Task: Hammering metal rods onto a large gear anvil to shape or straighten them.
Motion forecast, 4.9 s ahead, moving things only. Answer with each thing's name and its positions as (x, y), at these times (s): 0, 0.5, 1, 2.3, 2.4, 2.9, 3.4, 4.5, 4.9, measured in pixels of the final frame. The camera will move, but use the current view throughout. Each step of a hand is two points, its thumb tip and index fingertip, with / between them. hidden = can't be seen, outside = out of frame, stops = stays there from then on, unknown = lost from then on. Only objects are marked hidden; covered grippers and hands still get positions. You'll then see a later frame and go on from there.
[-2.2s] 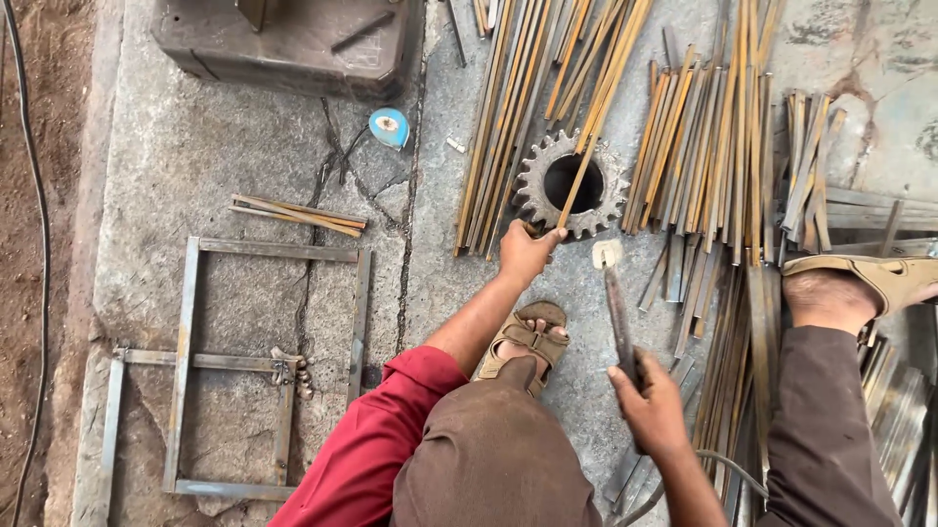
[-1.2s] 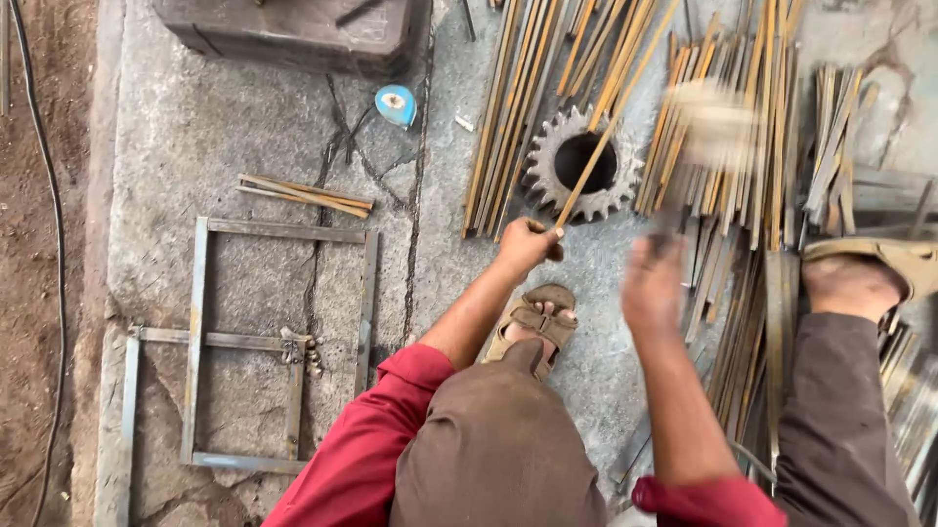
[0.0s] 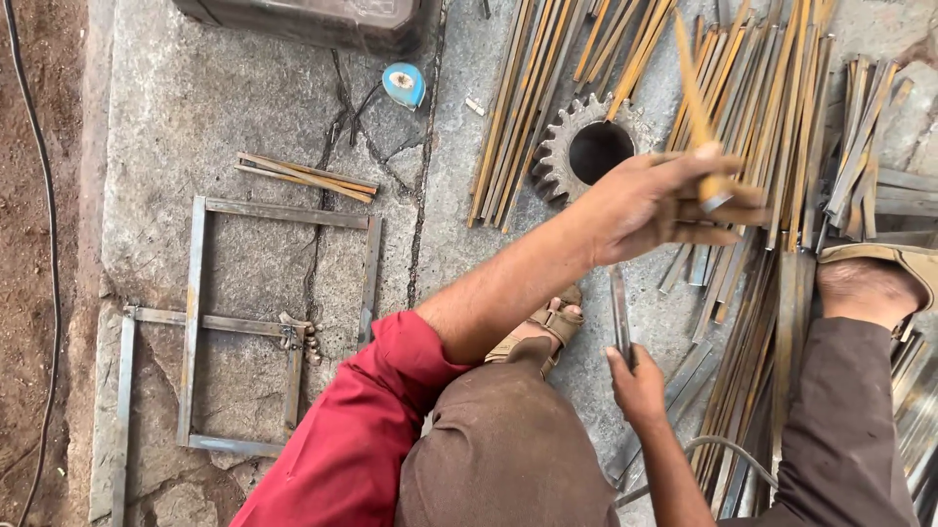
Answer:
claw hammer with metal handle: (619, 307) (855, 242) (776, 155) (643, 320) (642, 319) (642, 323) (744, 256) (639, 318) (637, 323)
long rusty square metal rod: (695, 100) (630, 114) (613, 144) (713, 131) (716, 128) (720, 132) (638, 132) (707, 125) (698, 128)
left hand: (699, 153)/(734, 168) (557, 240)/(570, 250) (536, 277)/(544, 288) (728, 178)/(748, 197) (733, 181)/(753, 197) (735, 177)/(768, 196) (553, 254)/(562, 267) (721, 168)/(746, 187) (712, 172)/(755, 181)
right hand: (609, 352)/(618, 363) (719, 261)/(722, 261) (695, 227)/(713, 224) (621, 371)/(633, 378) (621, 370)/(633, 375) (622, 372)/(631, 379) (701, 331)/(711, 326) (625, 365)/(629, 380) (623, 367)/(625, 382)

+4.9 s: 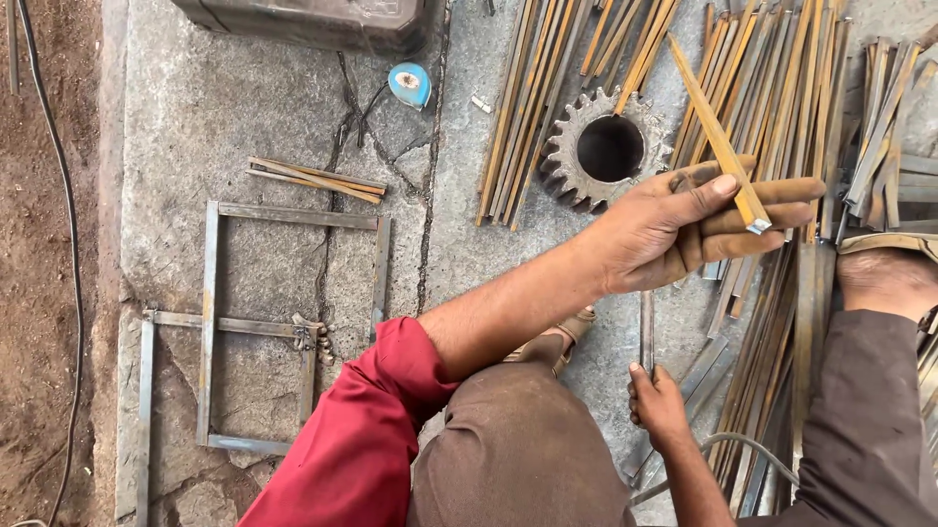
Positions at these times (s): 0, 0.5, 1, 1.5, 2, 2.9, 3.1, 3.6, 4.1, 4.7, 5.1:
claw hammer with metal handle: (646, 322) (663, 307) (748, 157) outside (657, 299) (641, 334) (640, 333) (718, 267) (643, 220) (669, 300) (644, 326)
long rusty square metal rod: (709, 124) (641, 153) (578, 189) (565, 231) (629, 159) (731, 145) (734, 144) (641, 140) (662, 92) (639, 117) (714, 122)
left hand: (724, 170)/(770, 179) (617, 239)/(636, 247) (489, 329)/(496, 319) (566, 434)/(561, 365) (575, 278)/(573, 286) (743, 200)/(760, 213) (743, 197)/(758, 213) (545, 256)/(543, 248) (585, 197)/(576, 210) (590, 220)/(586, 222) (716, 170)/(753, 193)
right hand: (632, 366)/(635, 381) (647, 362)/(641, 354) (697, 233)/(699, 235) (793, 182)/(821, 175) (638, 359)/(644, 369) (626, 379)/(635, 384) (623, 375)/(628, 369) (680, 356)/(690, 339) (634, 287)/(652, 278) (645, 362)/(662, 360) (637, 389)/(656, 386)

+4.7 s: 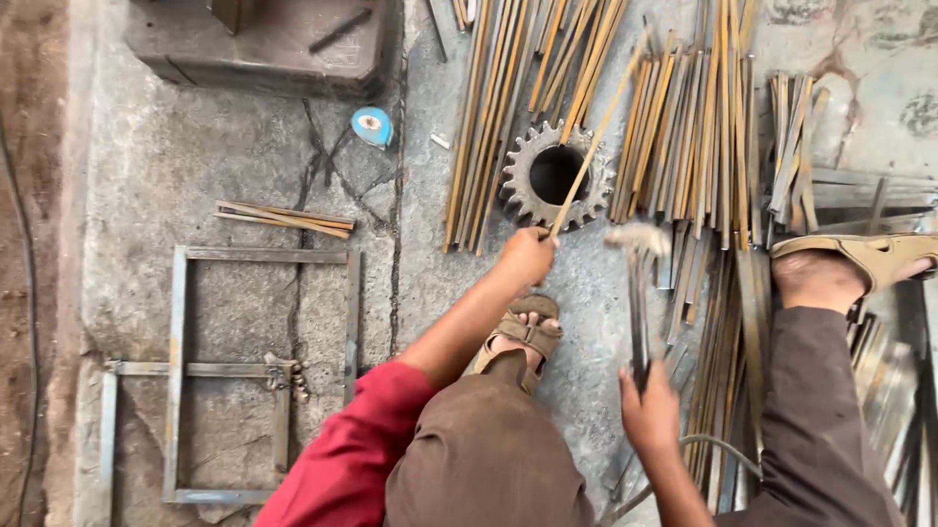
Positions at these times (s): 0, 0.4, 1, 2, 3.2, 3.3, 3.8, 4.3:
claw hammer with metal handle: (639, 305) (622, 333) (620, 334) (695, 221) (604, 366) stops
long rusty square metal rod: (596, 141) (653, 140) (658, 144) (585, 166) (539, 277) (544, 305) (600, 219) (649, 152)
left hand: (562, 237)/(558, 239) (659, 181)/(694, 199) (672, 179)/(696, 194) (529, 276)/(528, 266) (468, 318)/(454, 320) (468, 312)/(454, 309) (549, 322)/(552, 305) (662, 217)/(677, 223)
right hand: (626, 367)/(642, 365) (622, 396)/(641, 393) (621, 396)/(639, 397) (645, 293)/(665, 284) (638, 322)/(665, 275) (638, 317)/(652, 271) (590, 250)/(584, 257) (638, 277)/(640, 270)

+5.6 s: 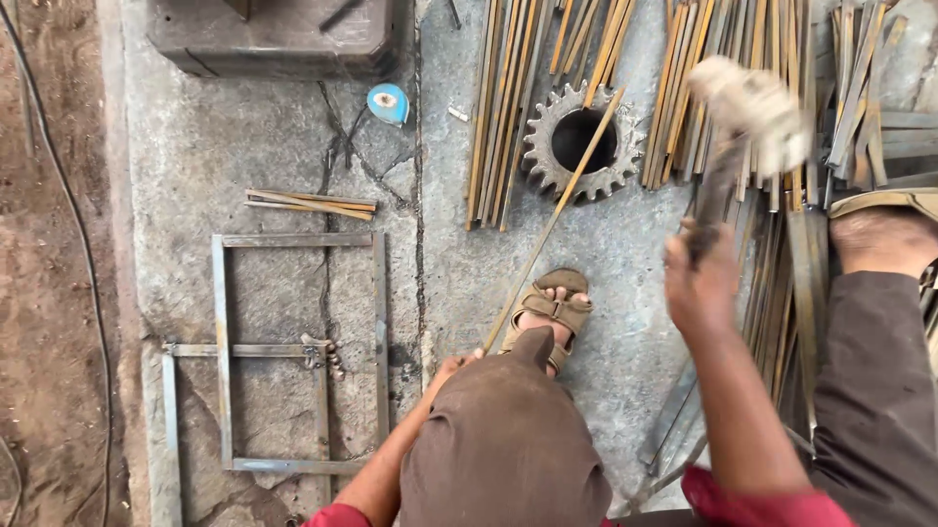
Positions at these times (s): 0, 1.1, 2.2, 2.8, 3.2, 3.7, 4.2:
claw hammer with metal handle: (725, 168) (626, 338) (626, 347) (627, 354) (626, 350) (625, 349) (640, 311)
long rusty square metal rod: (551, 222) (605, 185) (668, 173) (669, 179) (667, 181) (661, 176) (592, 179)
left hand: (479, 346)/(480, 362) (572, 292)/(576, 304) (699, 218)/(713, 240) (698, 215)/(722, 243) (661, 185)/(719, 262) (649, 178)/(713, 255) (505, 300)/(508, 301)
right hand: (668, 245)/(683, 234) (622, 364)/(630, 380) (619, 367)/(626, 378) (621, 370)/(631, 382) (621, 370)/(633, 382) (616, 371)/(629, 379) (648, 356)/(666, 354)

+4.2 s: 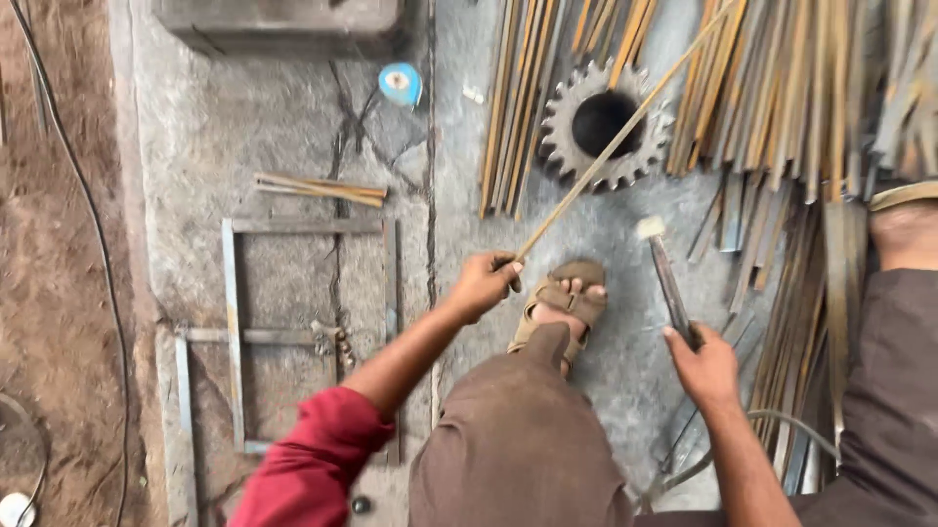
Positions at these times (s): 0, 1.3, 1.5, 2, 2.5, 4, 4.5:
claw hammer with metal handle: (668, 285) (666, 290) (659, 282) (659, 282) (659, 282) (642, 287) (638, 285)
long rusty square metal rod: (623, 135) (537, 43) (539, 32) hidden hidden hidden hidden
long rusty square metal rod: hidden hidden hidden (781, 31) (669, 100) (645, 108) (642, 96)
left hand: (519, 265)/(522, 266) (515, 164)/(517, 173) (509, 156)/(507, 151) (548, 238)/(540, 225) (578, 230)/(576, 230) (591, 263)/(588, 252) (589, 260)/(589, 257)
right hand: (666, 328)/(685, 327) (646, 324)/(664, 323) (717, 255)/(725, 257) (734, 151)/(749, 145) (588, 261)/(589, 252) (631, 330)/(654, 316) (632, 327)/(649, 316)

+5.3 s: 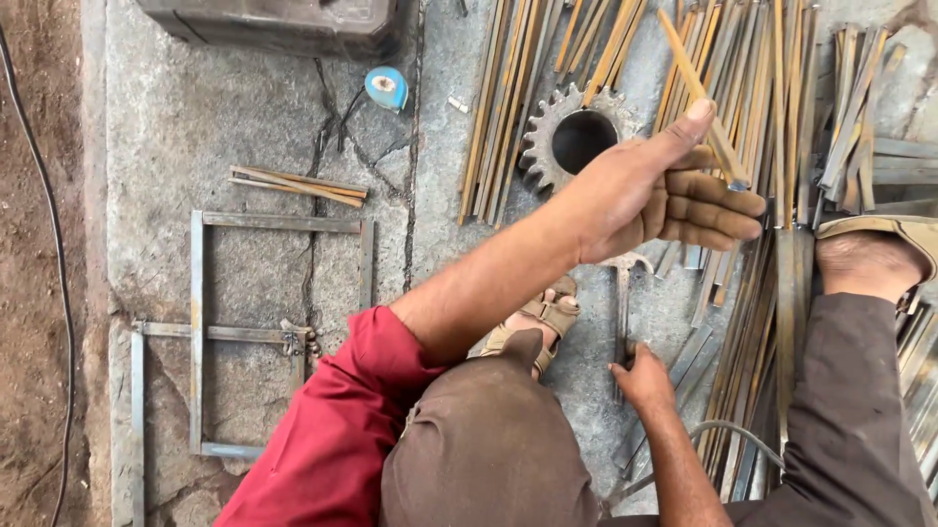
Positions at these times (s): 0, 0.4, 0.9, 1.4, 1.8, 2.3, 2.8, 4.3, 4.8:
claw hammer with metal handle: (621, 316) (620, 315) (738, 244) (663, 185) (669, 299) (650, 314) (650, 316) (644, 180) (648, 201)
long rusty square metal rod: (699, 97) (687, 91) (613, 129) (597, 137) (603, 154) (676, 122) (673, 123) (535, 244) (541, 242)
left hand: (694, 105)/(736, 169) (681, 132)/(707, 178) (544, 256)/(542, 247) (524, 275)/(522, 267) (577, 249)/(586, 256) (692, 163)/(725, 185) (687, 168)/(719, 179) (476, 346)/(476, 325) (484, 343)/(484, 320)
right hand: (612, 365)/(630, 350) (609, 360)/(619, 354) (661, 292)/(676, 283) (642, 244)/(662, 244) (641, 341)/(650, 351) (624, 358)/(633, 365) (625, 358)/(635, 366) (652, 227)/(673, 228) (644, 265)/(663, 269)

